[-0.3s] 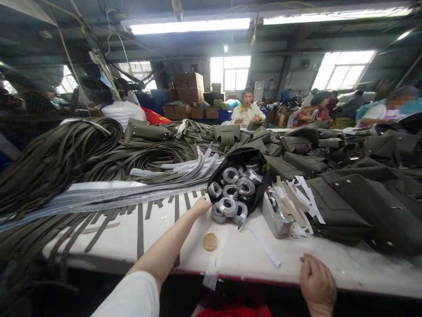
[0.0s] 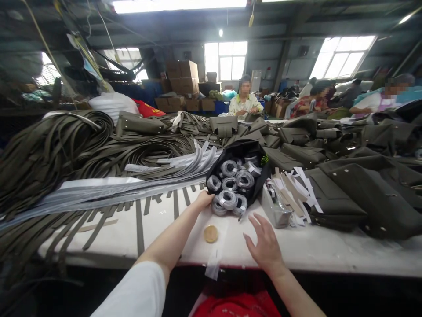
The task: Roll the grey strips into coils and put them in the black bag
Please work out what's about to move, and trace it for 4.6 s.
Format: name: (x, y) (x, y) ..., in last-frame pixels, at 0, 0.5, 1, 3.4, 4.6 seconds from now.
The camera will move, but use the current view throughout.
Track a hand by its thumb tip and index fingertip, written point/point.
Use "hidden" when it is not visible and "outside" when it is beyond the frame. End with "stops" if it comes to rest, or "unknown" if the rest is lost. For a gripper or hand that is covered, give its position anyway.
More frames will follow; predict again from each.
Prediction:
long grey strip in plastic sleeve: hidden hidden hidden (134, 239) (253, 236)
left hand: (216, 196)/(214, 198) (217, 195)/(216, 204) (219, 198)/(215, 212) (165, 226)/(171, 225) outside
right hand: (249, 235)/(251, 219) (226, 202)/(229, 188) (228, 178)/(234, 171) unknown

